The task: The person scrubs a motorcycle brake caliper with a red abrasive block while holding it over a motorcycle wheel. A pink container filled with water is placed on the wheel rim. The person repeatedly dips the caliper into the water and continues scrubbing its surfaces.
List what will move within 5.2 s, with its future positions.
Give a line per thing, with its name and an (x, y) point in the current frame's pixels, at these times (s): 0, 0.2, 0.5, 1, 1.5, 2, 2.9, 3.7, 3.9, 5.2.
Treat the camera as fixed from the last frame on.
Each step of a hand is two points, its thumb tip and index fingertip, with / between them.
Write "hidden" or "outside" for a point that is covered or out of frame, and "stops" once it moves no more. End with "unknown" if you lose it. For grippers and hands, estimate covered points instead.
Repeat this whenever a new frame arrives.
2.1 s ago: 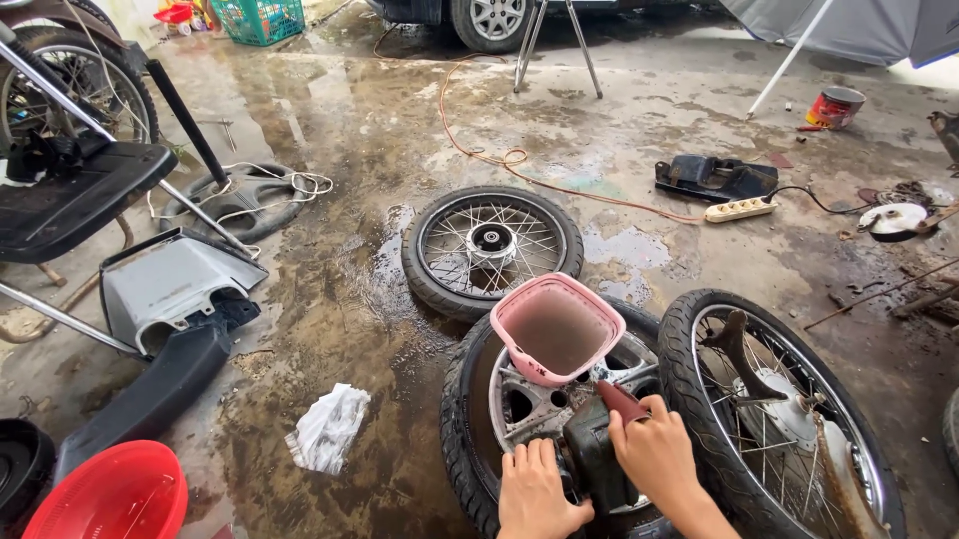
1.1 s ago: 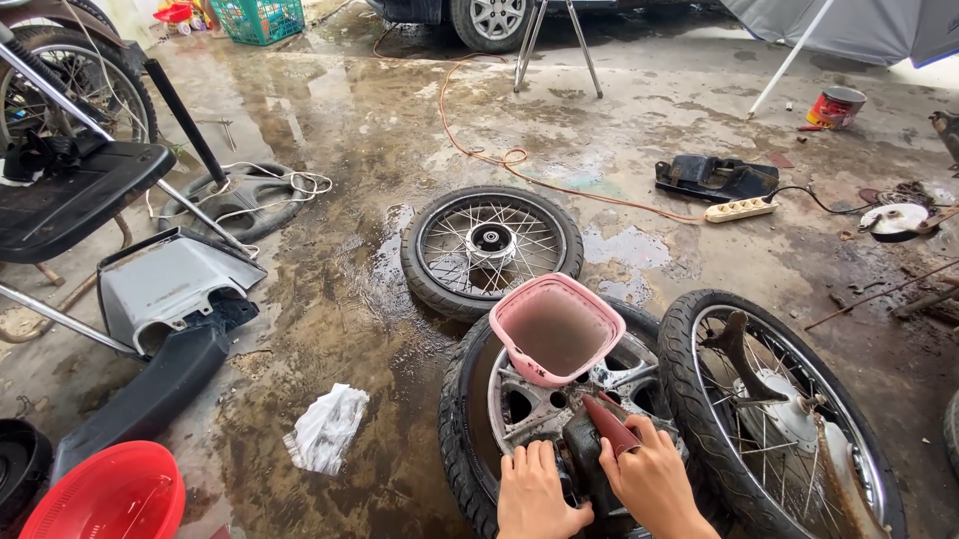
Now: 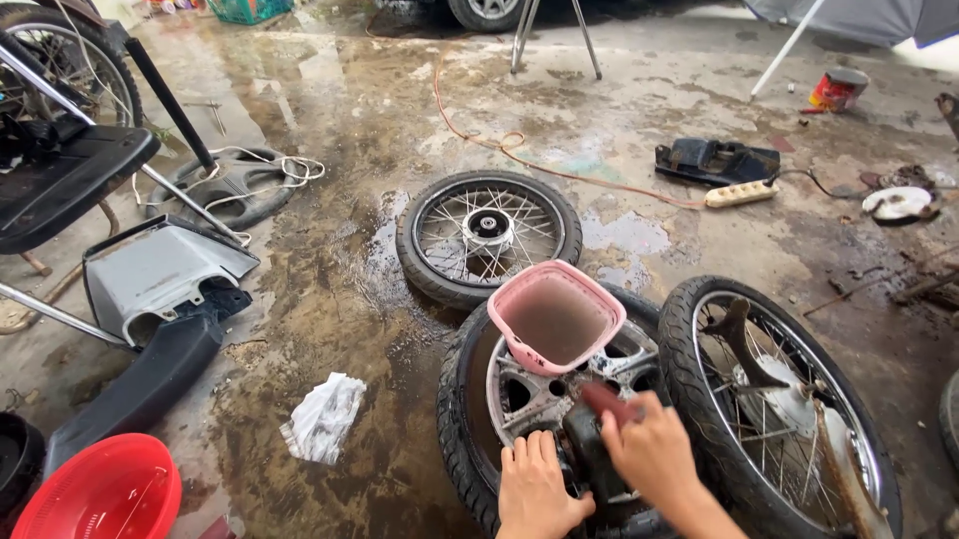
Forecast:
red folded sandpaper: (607, 404) (593, 406) (600, 401) (612, 391) (588, 422) (605, 405) (600, 402) (595, 399) (607, 385) (618, 387)
right hand: (604, 421)/(626, 431) (582, 431)/(603, 443) (594, 427)/(615, 437) (604, 405)/(630, 426) (581, 449)/(603, 452) (601, 422)/(623, 442) (600, 421)/(622, 425) (585, 429)/(600, 436) (602, 402)/(623, 421) (617, 401)/(637, 427)

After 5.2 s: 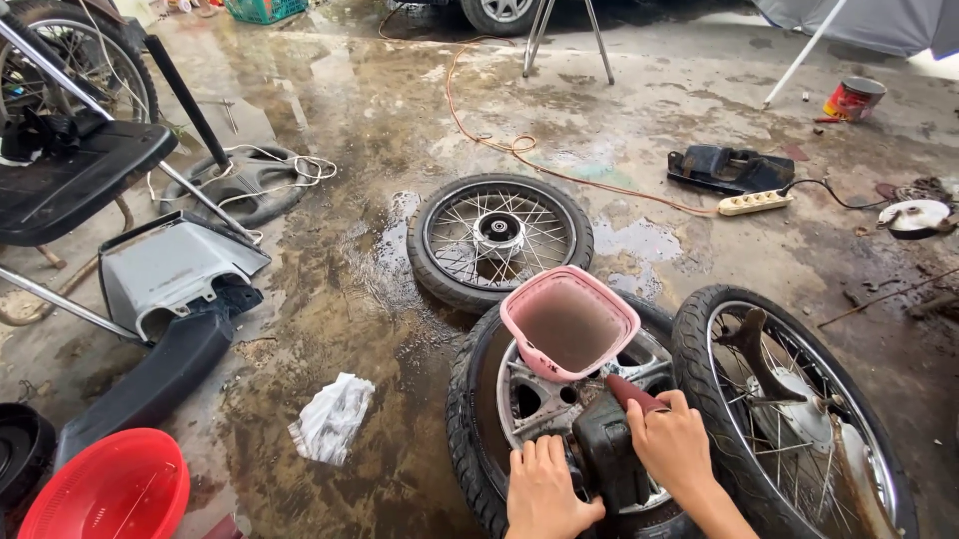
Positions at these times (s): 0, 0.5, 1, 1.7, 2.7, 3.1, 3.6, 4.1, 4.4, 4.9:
red folded sandpaper: (631, 397) (600, 432) (631, 399) (633, 406) (603, 422) (595, 413) (594, 419) (623, 391) (623, 401) (597, 445)
black motorcycle part: (601, 457) (584, 463) (599, 457) (597, 457) (590, 468) (597, 473) (593, 479) (606, 462) (604, 462) (592, 475)
right hand: (630, 411)/(650, 438) (592, 453)/(617, 470) (628, 410)/(646, 437) (623, 424)/(641, 448) (597, 447)/(612, 458) (602, 438)/(611, 444) (602, 450)/(601, 449) (628, 410)/(632, 422) (632, 427)/(628, 426) (596, 472)/(611, 479)

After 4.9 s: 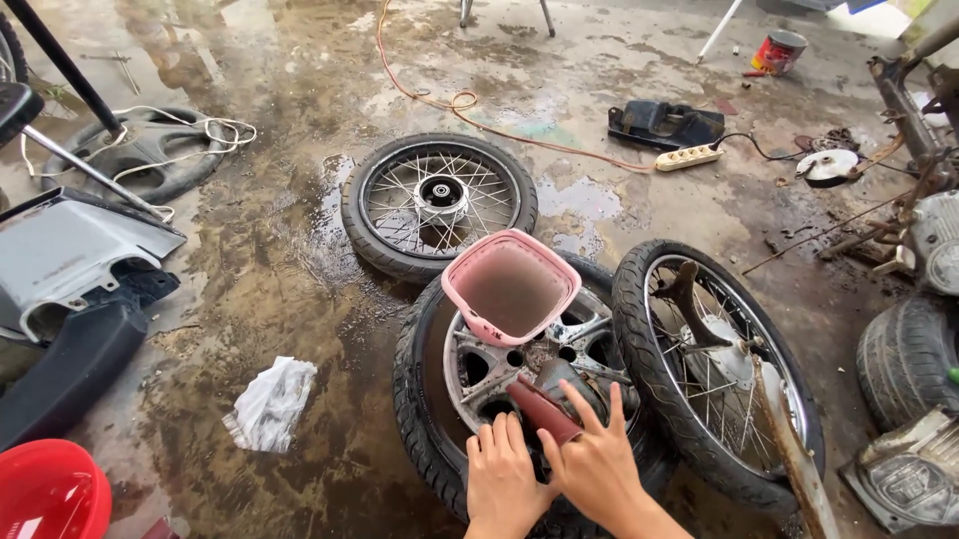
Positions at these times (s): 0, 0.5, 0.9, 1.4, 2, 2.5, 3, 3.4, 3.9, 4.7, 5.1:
red folded sandpaper: (542, 412) (575, 390) (568, 410) (572, 409) (562, 383) (551, 383) (558, 288) (515, 305) (599, 420) (571, 441) (579, 446)
black motorcycle part: (539, 440) (547, 426) (546, 428) (546, 429) (546, 426) (546, 431) (557, 418) (553, 416) (529, 446) (522, 423) (524, 422)
left hand: (560, 459)/(512, 419) (554, 475)/(510, 421) (554, 470)/(509, 418) (553, 470)/(508, 418) (553, 471)/(507, 414) (555, 478)/(509, 418) (556, 476)/(509, 417) (562, 497)/(508, 416) (527, 448)/(491, 415) (524, 446)/(491, 401) (524, 446)/(491, 400)
right hand: (541, 439)/(557, 442) (565, 418)/(573, 430) (560, 439)/(579, 455) (571, 437)/(583, 454) (571, 406)/(572, 408) (564, 412)/(566, 415) (568, 287)/(563, 327) (529, 295)/(540, 319) (598, 447)/(608, 401) (569, 467)/(555, 432) (584, 471)/(562, 434)

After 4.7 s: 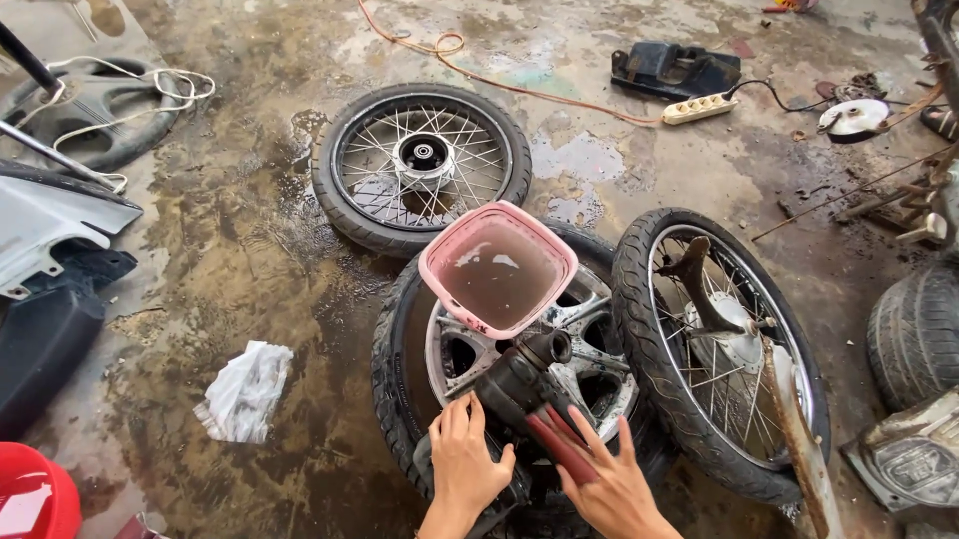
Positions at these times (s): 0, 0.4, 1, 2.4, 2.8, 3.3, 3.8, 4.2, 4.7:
red folded sandpaper: (562, 445) (570, 449) (517, 400) (531, 413) (507, 394) (560, 439) (513, 394) (519, 403) (518, 400)
right hand: (559, 472)/(544, 436) (575, 475)/(552, 437) (514, 424)/(500, 384) (529, 435)/(515, 398) (502, 414)/(482, 369) (563, 455)/(530, 418) (509, 411)/(491, 373) (516, 418)/(497, 380) (515, 418)/(495, 379)

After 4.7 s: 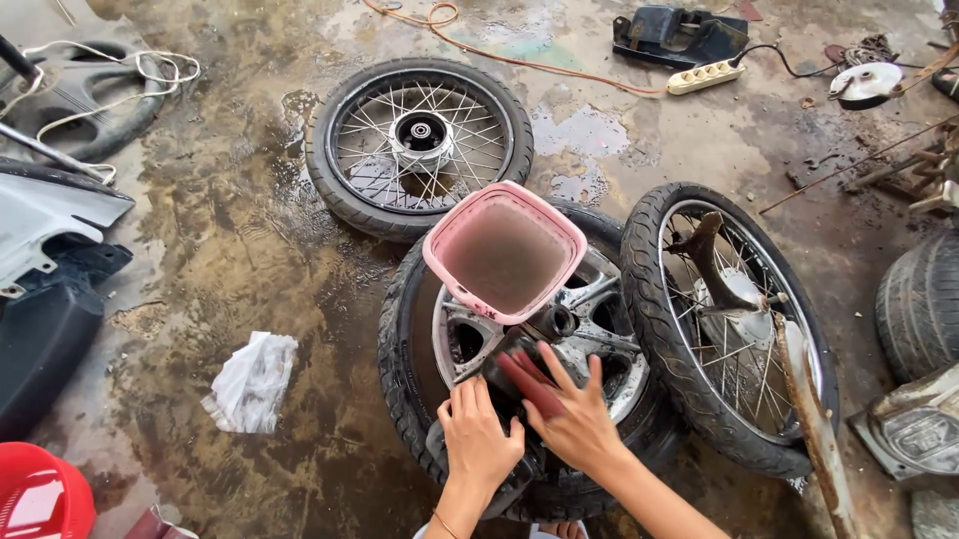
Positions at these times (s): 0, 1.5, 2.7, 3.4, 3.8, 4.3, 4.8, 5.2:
red folded sandpaper: (530, 385) (586, 429) (572, 416) (562, 408) (581, 422) (600, 448) (589, 433) (604, 446)
right hand: (528, 402)/(507, 364) (588, 449)/(568, 419) (572, 436)/(553, 400) (560, 428)/(543, 391) (579, 442)/(568, 419) (599, 466)/(584, 432) (587, 452)/(566, 412) (602, 458)/(576, 423)

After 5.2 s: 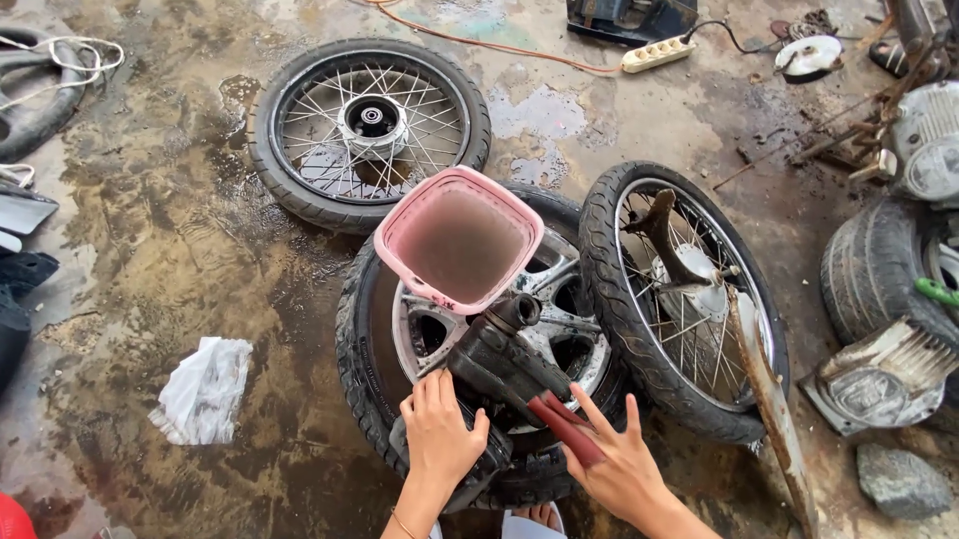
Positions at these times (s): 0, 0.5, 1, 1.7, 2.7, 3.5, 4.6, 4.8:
red folded sandpaper: (566, 428) (543, 411) (489, 371) (490, 369) (558, 420) (551, 420) (531, 402) (484, 361)
right hand: (566, 440)/(537, 408) (546, 425)/(518, 394) (488, 387)/(459, 349) (488, 388)/(466, 353) (559, 437)/(537, 409) (550, 438)/(532, 406) (528, 421)/(511, 383) (481, 376)/(460, 340)

